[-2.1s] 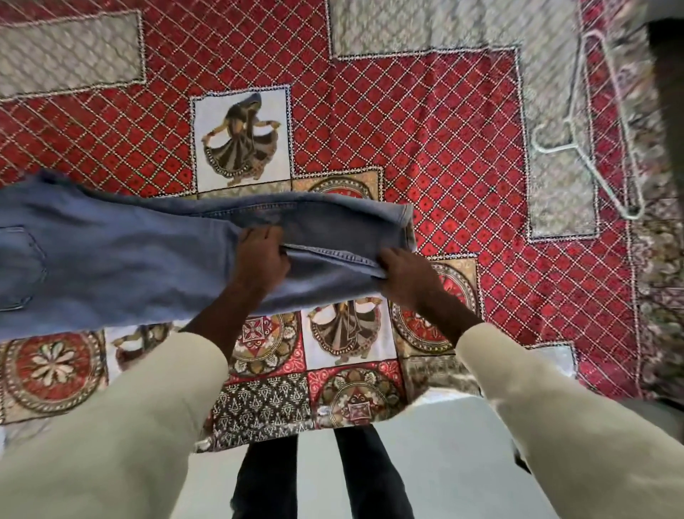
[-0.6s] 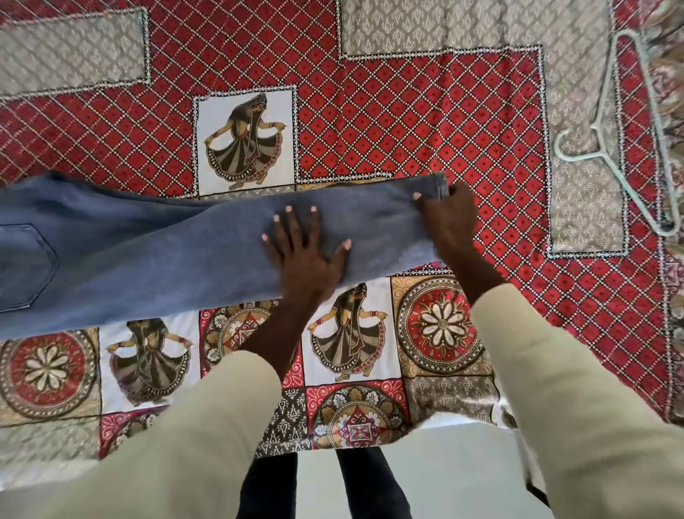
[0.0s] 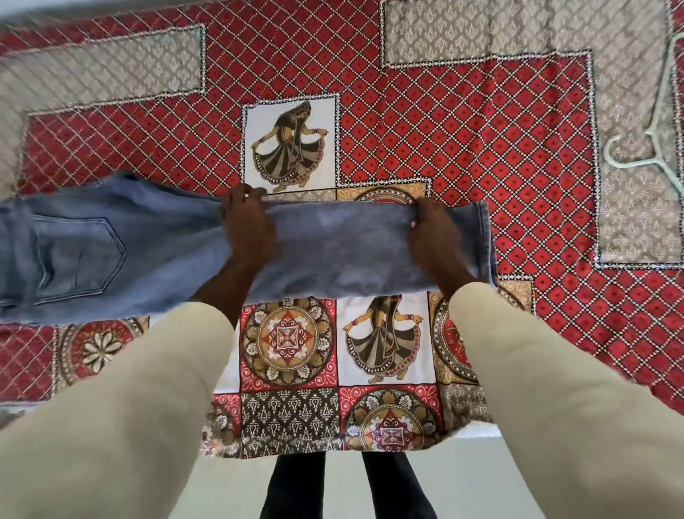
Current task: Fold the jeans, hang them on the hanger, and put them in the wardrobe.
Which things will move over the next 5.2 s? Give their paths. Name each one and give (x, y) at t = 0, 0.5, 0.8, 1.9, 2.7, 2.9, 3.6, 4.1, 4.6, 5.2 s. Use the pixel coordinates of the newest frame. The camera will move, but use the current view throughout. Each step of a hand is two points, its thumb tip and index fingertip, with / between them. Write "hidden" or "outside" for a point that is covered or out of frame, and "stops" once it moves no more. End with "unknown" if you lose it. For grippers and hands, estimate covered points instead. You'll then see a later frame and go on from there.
blue jeans: (230, 251) (235, 253) (242, 254) (202, 247) (238, 251) (247, 252) (230, 250) (217, 249) (198, 250) (167, 241)
left hand: (259, 214)/(261, 198) (242, 203)/(240, 194) (351, 248)/(328, 223) (376, 191)/(387, 216) outside/(2, 259) outside/(16, 261) (92, 295)/(110, 270) (114, 267)/(122, 260) (167, 268)/(168, 236) (199, 198)/(197, 198)
right hand: (421, 219)/(415, 203) (423, 232)/(443, 197) (391, 245)/(402, 216) (406, 211)/(425, 181) (132, 246)/(156, 222) (134, 248)/(153, 221) (186, 225)/(198, 196) (215, 211)/(231, 230) (210, 288)/(220, 266) (209, 283)/(219, 281)

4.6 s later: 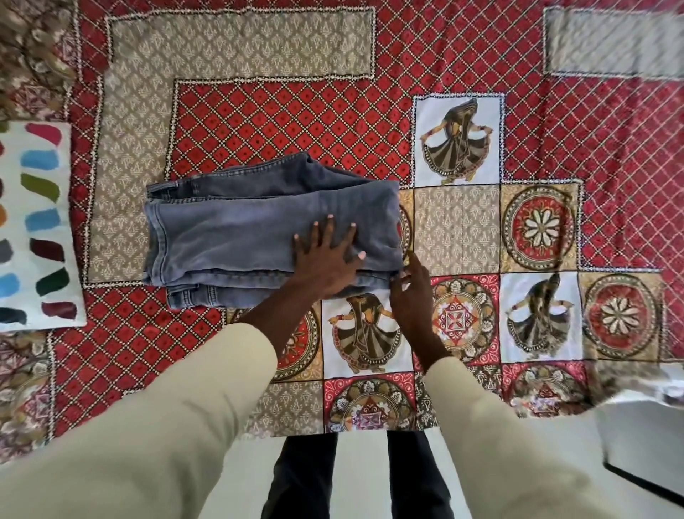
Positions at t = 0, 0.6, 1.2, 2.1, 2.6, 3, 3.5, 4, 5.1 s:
blue jeans: (276, 233) (247, 223) (248, 231) (241, 236) (241, 236) (241, 236) (241, 236) (241, 236) (253, 227)
white plastic hanger: outside outside outside outside outside outside outside (458, 210) (391, 214)
left hand: (363, 254)/(350, 222) (391, 187)/(379, 186) (384, 181)/(375, 174) (403, 235)/(388, 229) (645, 240)/(643, 214) outside (683, 178)/outside (449, 212)/(459, 220) (403, 238)/(394, 227)
right hand: (398, 274)/(402, 254) (398, 270)/(401, 268) (424, 250)/(416, 257) (465, 223)/(459, 211) outside outside outside (488, 239)/(486, 236) (427, 231)/(437, 230)

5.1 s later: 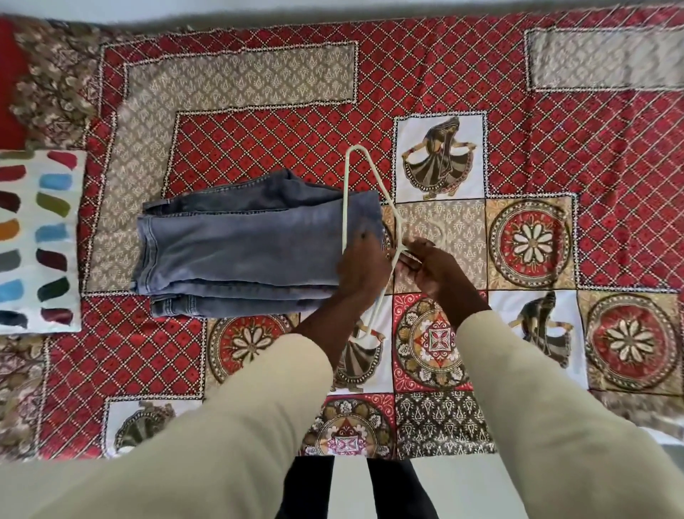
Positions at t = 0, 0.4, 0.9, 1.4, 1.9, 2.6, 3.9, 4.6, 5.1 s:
blue jeans: (256, 248) (250, 247) (257, 247) (255, 228) (242, 238) (241, 237) hidden hidden hidden
white plastic hanger: (374, 230) (372, 228) (328, 241) (287, 231) (279, 231) (234, 215) hidden hidden hidden
left hand: (377, 251)/(369, 241) (375, 243)/(359, 214) (313, 206)/(325, 216) (131, 231)/(149, 195) (101, 260)/(111, 224) (145, 266)/(135, 250) unknown
right hand: (405, 245)/(413, 243) (400, 249)/(407, 248) (349, 231)/(351, 228) (299, 235)/(304, 231) (291, 230)/(290, 225) (237, 201)/(226, 223) unknown

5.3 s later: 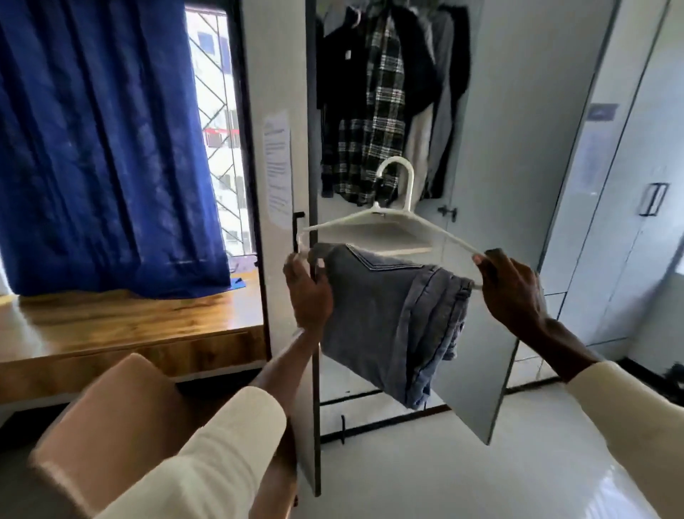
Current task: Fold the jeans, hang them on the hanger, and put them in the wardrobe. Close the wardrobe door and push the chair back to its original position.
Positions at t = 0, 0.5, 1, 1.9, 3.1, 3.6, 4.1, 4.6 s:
blue jeans: (390, 319) (425, 205) (379, 136) (294, 65) (286, 74) (304, 71) stops
white plastic hanger: (398, 223) (433, 139) (377, 79) hidden (282, 19) (289, 16) hidden hidden
left hand: (319, 264)/(308, 258) (384, 194)/(387, 204) (328, 148)/(334, 150) (260, 70)/(272, 62) (258, 82)/(266, 86) (268, 102)/(266, 107) (314, 181)/(316, 178) (323, 211)/(319, 210)
right hand: (478, 255)/(486, 264) (486, 160)/(490, 169) (403, 80)/(404, 86) outside (276, 12)/(277, 8) (284, 72)/(286, 63) (343, 165)/(339, 162) (352, 215)/(346, 213)

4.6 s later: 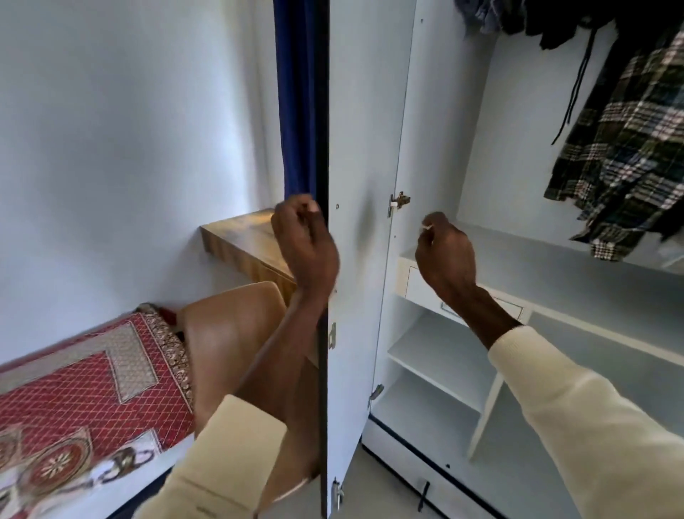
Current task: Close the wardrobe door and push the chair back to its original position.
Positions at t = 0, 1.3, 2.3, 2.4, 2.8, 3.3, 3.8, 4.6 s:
wardrobe door with paper notice: (361, 230) (463, 203) (464, 196) (465, 196) (457, 212) stops
left hand: (308, 208)/(310, 205) (534, 233)/(522, 233) (547, 223)/(523, 224) (547, 224)/(522, 224) (546, 230)/(526, 216) outside unknown
right hand: (430, 232)/(425, 225) (567, 194)/(578, 180) (573, 221)/(580, 171) (562, 229)/(568, 180) (633, 246)/(622, 226) outside unknown

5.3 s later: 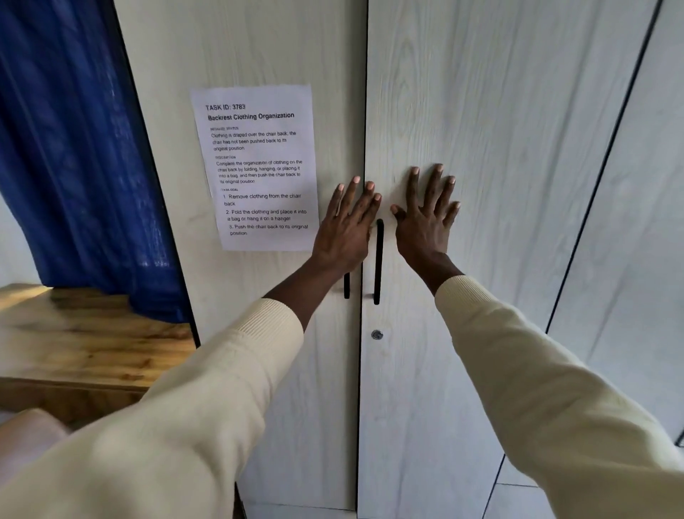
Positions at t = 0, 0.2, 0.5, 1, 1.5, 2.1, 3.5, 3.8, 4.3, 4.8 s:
wardrobe door with paper notice: (269, 246) (269, 246) (269, 246) (268, 245) (267, 244) (267, 392) stops
wardrobe door with keyhole: (470, 246) (471, 247) (470, 236) (469, 238) (468, 235) (299, 504) stops
brown chair: (27, 437) (27, 437) (27, 437) (27, 437) (27, 437) (27, 437) (27, 437) outside outside outside
left hand: (366, 224)/(374, 192) (360, 229)/(373, 194) (360, 226)/(361, 204) (345, 230)/(348, 242) (348, 227)/(345, 247) (351, 274)/(333, 262) outside outside outside outside
right hand: (397, 209)/(421, 172) (396, 211)/(418, 171) (390, 215)/(405, 216) (383, 240)/(383, 252) (377, 229)/(377, 245) (381, 275)/(386, 269) outside outside outside outside

